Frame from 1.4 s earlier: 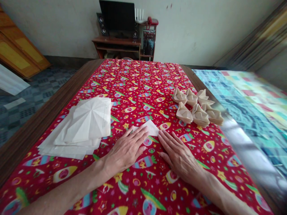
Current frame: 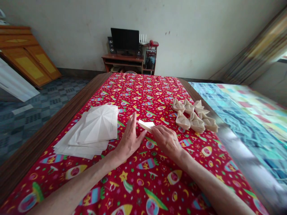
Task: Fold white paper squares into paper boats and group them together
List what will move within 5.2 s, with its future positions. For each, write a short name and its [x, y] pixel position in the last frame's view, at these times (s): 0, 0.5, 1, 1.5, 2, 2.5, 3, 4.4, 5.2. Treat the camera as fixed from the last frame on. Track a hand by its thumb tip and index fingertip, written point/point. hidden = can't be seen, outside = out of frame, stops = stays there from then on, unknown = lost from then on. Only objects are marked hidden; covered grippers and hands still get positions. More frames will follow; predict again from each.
folded white paper boat: [147, 126] [149, 130] [150, 133] [151, 137] stops
left hand: [146, 131]/[137, 113] [143, 130]/[145, 118] [142, 131]/[150, 126] [145, 138]/[152, 130] [146, 139]/[151, 131] [146, 140]/[149, 140] [145, 137]/[144, 139] [134, 145]/[148, 138] [146, 135]/[142, 139]
right hand: [154, 133]/[150, 132] [157, 130]/[156, 131] [156, 132]/[153, 130] [159, 138]/[153, 131] [160, 138]/[154, 132] [158, 141]/[155, 139] [156, 136]/[156, 140] [164, 147]/[154, 141] [160, 146]/[156, 140]

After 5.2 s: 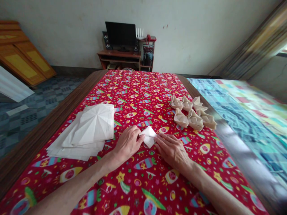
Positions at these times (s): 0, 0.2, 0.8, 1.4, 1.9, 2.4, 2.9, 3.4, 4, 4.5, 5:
left hand: [144, 134]/[140, 138] [145, 133]/[143, 137] [143, 132]/[143, 123] [146, 145]/[148, 145] [147, 144]/[147, 145] [148, 145]/[148, 143] [145, 137]/[143, 140] [144, 134]/[141, 137] [150, 151]/[156, 137] [144, 148]/[150, 137] [143, 138]/[145, 136]
right hand: [158, 145]/[154, 139] [155, 137]/[153, 126] [156, 130]/[152, 129] [158, 151]/[151, 146] [155, 149]/[151, 144] [158, 148]/[153, 146] [156, 136]/[157, 141] [154, 134]/[158, 138] [156, 134]/[159, 137] [161, 151]/[153, 139] [154, 140]/[153, 138]

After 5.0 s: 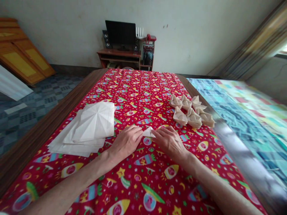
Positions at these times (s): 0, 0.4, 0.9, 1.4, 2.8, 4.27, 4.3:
left hand: [143, 135]/[145, 134] [143, 132]/[146, 130] [145, 132]/[146, 118] [147, 134]/[149, 126] [145, 144]/[147, 143] [145, 138]/[142, 138] [145, 138]/[142, 138]
right hand: [153, 138]/[152, 135] [153, 134]/[155, 135] [151, 133]/[151, 136] [153, 133]/[152, 134] [155, 143]/[152, 142] [155, 137]/[157, 140] [155, 137]/[157, 140]

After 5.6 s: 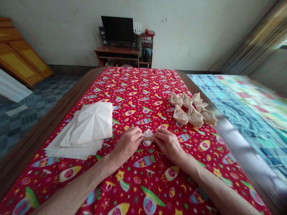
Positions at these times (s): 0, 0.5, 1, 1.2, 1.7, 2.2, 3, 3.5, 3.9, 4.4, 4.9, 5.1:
folded white paper boat: [148, 137] [148, 138] [148, 138] [148, 138] [147, 139] [149, 140] [151, 132] [150, 133] [154, 134] [151, 134] [148, 134] [148, 133]
left hand: [145, 137]/[145, 139] [145, 135]/[142, 139] [142, 136]/[139, 138] [142, 133]/[140, 135] [147, 134]/[145, 138] [150, 134]/[151, 135] [142, 125]/[141, 128] [136, 128]/[136, 132] [143, 140]/[157, 134] [151, 150]/[156, 135] [137, 144]/[143, 134] [139, 136]/[143, 132]
right hand: [153, 138]/[152, 141] [152, 136]/[154, 140] [154, 136]/[157, 140] [154, 137]/[156, 141] [153, 140]/[154, 139] [153, 136]/[152, 140] [161, 129]/[159, 132] [163, 130]/[162, 132] [162, 130]/[162, 134] [158, 144]/[149, 134] [160, 146]/[153, 137] [158, 138]/[155, 131]

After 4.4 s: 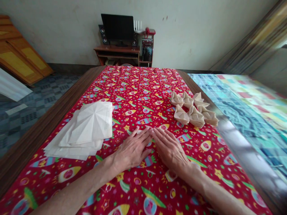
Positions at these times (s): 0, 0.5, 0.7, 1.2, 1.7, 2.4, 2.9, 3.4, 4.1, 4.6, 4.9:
folded white paper boat: [151, 134] [148, 134] [148, 133] [152, 123] [149, 134] [153, 138] [153, 137] [152, 131] [191, 109] [185, 111] [183, 112]
left hand: [152, 150]/[157, 135] [137, 144]/[143, 135] [139, 136]/[143, 132] [142, 124]/[139, 111] [147, 130]/[150, 131] [147, 134]/[153, 125] [150, 134]/[156, 129] [153, 132]/[156, 132] [148, 130]/[154, 128] [146, 131]/[154, 130] [170, 113]/[176, 110]
right hand: [158, 144]/[150, 134] [160, 146]/[154, 137] [159, 138]/[156, 131] [159, 133]/[160, 134] [153, 138]/[154, 137] [157, 133]/[160, 139] [157, 133]/[157, 134] [154, 138]/[152, 137] [194, 107]/[191, 107] [190, 111]/[186, 111] [189, 111]/[185, 112]

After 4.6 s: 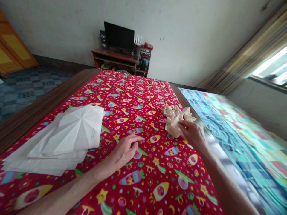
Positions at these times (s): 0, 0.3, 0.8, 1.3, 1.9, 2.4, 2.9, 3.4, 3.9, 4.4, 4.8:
creased white paper square: [77, 128] [77, 128] [77, 128] [77, 128] [77, 128] [77, 128] [80, 125] [79, 126] [86, 131] [128, 146] [129, 151]
left hand: [137, 142]/[145, 140] [162, 124]/[168, 122] [165, 121]/[174, 119] [163, 122]/[171, 115] [154, 123]/[163, 114] [93, 147]/[98, 130] [95, 145]/[97, 131] [93, 140]/[95, 138] [99, 148]/[102, 150] [143, 176]/[142, 177] [116, 179]/[124, 150]
right hand: [180, 124]/[177, 123] [179, 124]/[176, 124] [179, 124]/[175, 123] [175, 125]/[173, 128] [176, 122]/[174, 126] [144, 157]/[146, 160] [145, 157]/[146, 160] [146, 157]/[146, 161] [146, 157]/[146, 161] [144, 163]/[135, 154] [149, 162]/[137, 157]

